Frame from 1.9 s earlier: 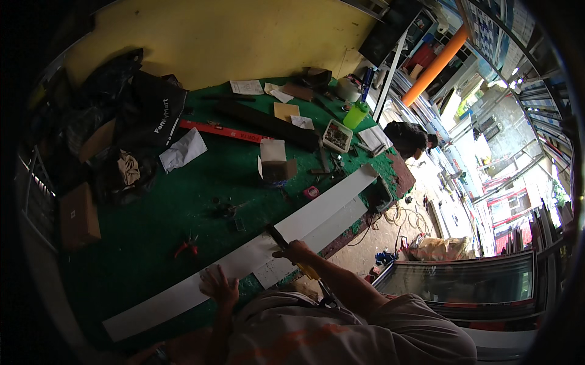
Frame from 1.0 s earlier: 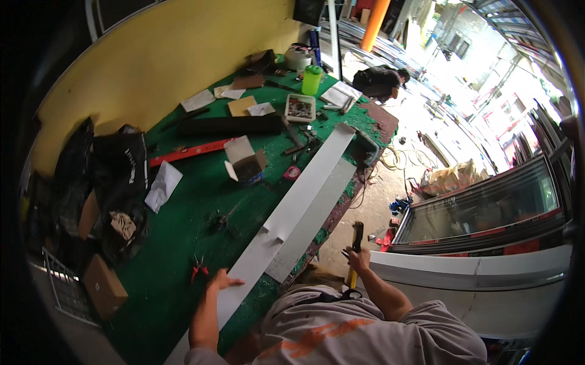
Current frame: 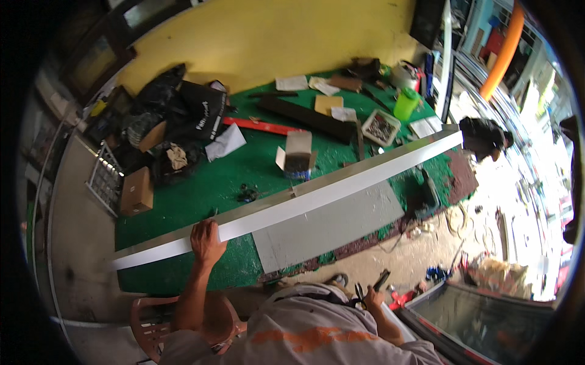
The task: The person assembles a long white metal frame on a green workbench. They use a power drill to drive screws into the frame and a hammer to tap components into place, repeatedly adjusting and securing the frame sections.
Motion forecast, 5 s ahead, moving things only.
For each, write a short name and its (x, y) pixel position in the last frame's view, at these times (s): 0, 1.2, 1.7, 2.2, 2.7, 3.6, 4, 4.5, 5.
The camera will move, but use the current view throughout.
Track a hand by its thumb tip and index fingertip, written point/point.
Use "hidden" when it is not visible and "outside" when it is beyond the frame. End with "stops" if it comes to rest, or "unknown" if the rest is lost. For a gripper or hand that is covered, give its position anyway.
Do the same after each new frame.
long white metal frame profile: (270, 209) (167, 87) (182, 181) (234, 250) (268, 260) (275, 252) (293, 246) stops
yellow hand rivet gun: (375, 288) hidden (403, 271) (411, 264) (421, 256) (395, 273) (357, 241) (351, 216) (401, 236)
left hand: (223, 230)/(216, 226) (186, 122)/(158, 126) (162, 158)/(150, 167) (222, 240)/(211, 257) (229, 258)/(221, 273) (232, 259)/(221, 260) (225, 264)/(217, 256) (234, 267)/(221, 260) (260, 260)/(236, 248)
right hand: (369, 290)/(366, 289) (373, 259)/(376, 261) (394, 265)/(392, 268) (430, 261)/(426, 265) (421, 245)/(422, 242) (390, 269)/(395, 270) (357, 245)/(365, 239) (347, 224)/(354, 217) (397, 229)/(397, 234)

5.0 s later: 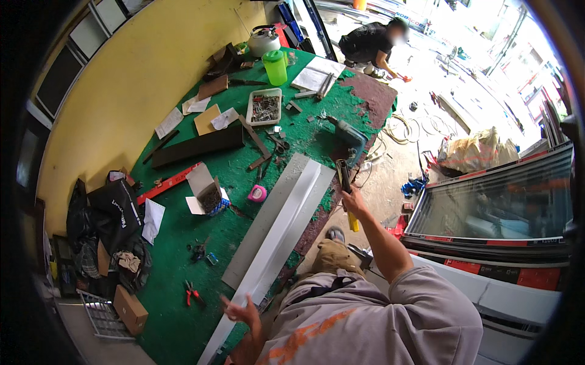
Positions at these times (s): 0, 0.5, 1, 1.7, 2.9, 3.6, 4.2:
long white metal frame profile: (261, 266) (262, 258) (261, 261) (250, 287) (245, 296) (269, 261) (271, 264)
yellow hand rivet gun: (347, 193) (336, 179) (343, 182) (368, 167) (341, 204) (344, 163) (317, 141)
left hand: (247, 296)/(223, 300) (267, 267)/(247, 264) (265, 271)/(247, 265) (274, 255)/(259, 245) (287, 257)/(256, 248) (309, 229)/(295, 203) (313, 221)/(297, 201)
right hand: (338, 190)/(342, 193) (331, 186)/(336, 185) (333, 187)/(336, 187) (353, 156)/(355, 159) (332, 209)/(338, 208) (344, 178)/(350, 173) (304, 204)/(289, 188)

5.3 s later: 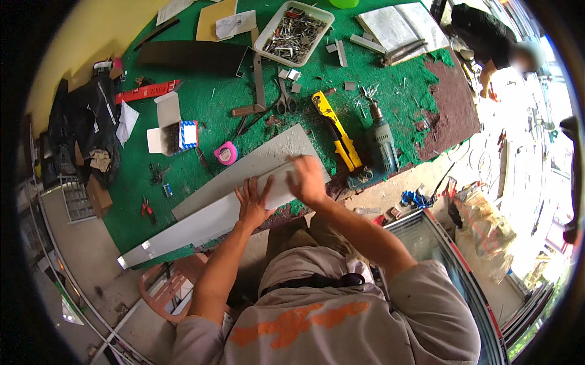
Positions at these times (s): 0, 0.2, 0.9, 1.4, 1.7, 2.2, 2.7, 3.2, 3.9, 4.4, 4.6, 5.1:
short aluminium angle bracket: (341, 53) (341, 53) (341, 53) (341, 53) (344, 51) (317, 178) (302, 175) (305, 173) stops
left hand: (273, 209)/(270, 178) (275, 209)/(272, 176) (280, 206)/(276, 174) (282, 205)/(278, 175) (281, 208)/(278, 177) (281, 206)/(276, 172) (310, 196)/(300, 156) (308, 190)/(298, 156) (320, 187)/(298, 155) (317, 189)/(299, 155) stops
right hand: (287, 175)/(291, 157) (309, 172)/(313, 172) (319, 166)/(325, 165) (351, 106)/(354, 105) (344, 63)/(354, 61) (331, 161)/(326, 157) (323, 159)/(318, 147) (314, 181)/(312, 165) (357, 171)/(358, 157) (401, 165)/(406, 160) (393, 160)/(391, 161) (380, 155)/(386, 150)

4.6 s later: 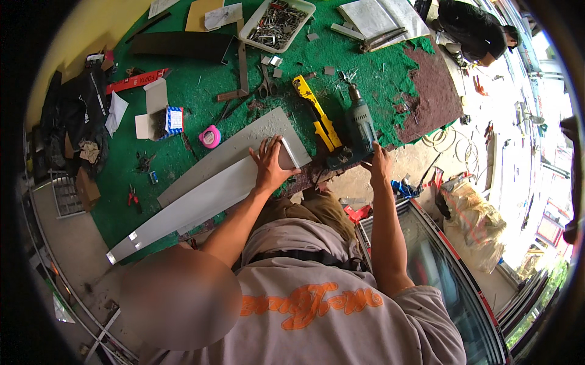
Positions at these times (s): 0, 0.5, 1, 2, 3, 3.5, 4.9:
dark green power drill: (361, 126) (360, 126) (384, 132) (317, 176) (311, 164) (321, 165) (345, 175)
right hand: (374, 143)/(373, 145) (361, 136)/(367, 134) (395, 144)/(381, 138) (331, 203)/(344, 172) (320, 189)/(330, 162) (329, 191)/(340, 163) (343, 201)/(358, 177)

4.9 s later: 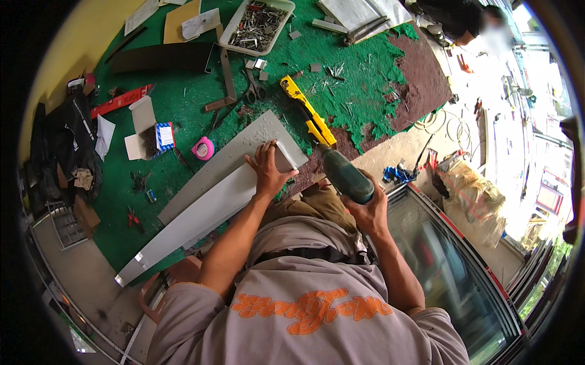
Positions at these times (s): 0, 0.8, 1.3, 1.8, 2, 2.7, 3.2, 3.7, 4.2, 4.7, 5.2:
dark green power drill: (346, 175) (354, 173) (308, 191) (304, 191) (302, 192) (301, 192) (292, 193) (292, 194) (291, 193) (293, 197) (296, 191)
right hand: (345, 198)/(357, 172) (351, 196)/(363, 172) (318, 217)/(326, 181) (313, 214)/(320, 178) (310, 215)/(318, 179) (311, 217)/(317, 180) (303, 223)/(309, 182) (302, 225)/(309, 183) (303, 225)/(305, 183) (308, 216)/(300, 187) (303, 216)/(295, 191)

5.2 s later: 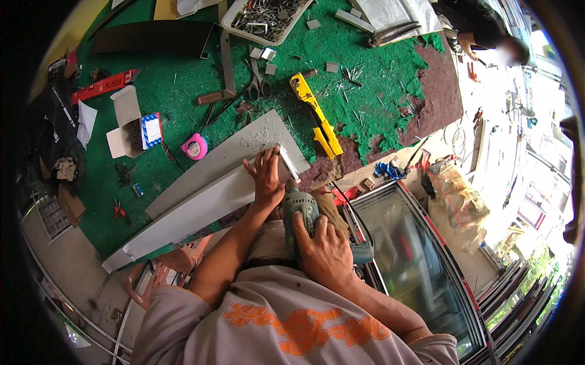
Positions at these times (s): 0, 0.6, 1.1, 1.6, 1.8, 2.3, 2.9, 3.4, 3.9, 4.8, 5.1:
yellow hand rivet gun: (315, 116) (315, 116) (315, 116) (315, 116) (315, 116) (315, 116) (341, 117) (375, 215) (371, 228) (299, 287) (306, 286)
dark green power drill: (303, 221) (298, 220) (297, 220) (351, 177) (382, 115) (383, 95) (386, 103) stops
small metal rivet: hidden hidden hidden hidden hidden hidden hidden hidden (192, 145) (275, 231) hidden
left hand: (291, 179)/(275, 149) (293, 176)/(281, 148) (298, 174)/(283, 146) (303, 177)/(284, 147) (301, 178)/(281, 146) (296, 178)/(274, 145) (183, 152)/(173, 149) (155, 118)/(154, 115) (180, 144)/(181, 140) (243, 224)/(244, 220) (272, 236)/(276, 221)
right hand: (306, 240)/(299, 213) (310, 239)/(302, 208) (308, 237)/(305, 204) (361, 205)/(365, 172) (395, 128)/(381, 116) (384, 118)/(398, 117) (335, 118)/(341, 109) (378, 212)/(382, 203) (369, 222)/(370, 214) (314, 270)/(301, 240) (319, 269)/(306, 240)

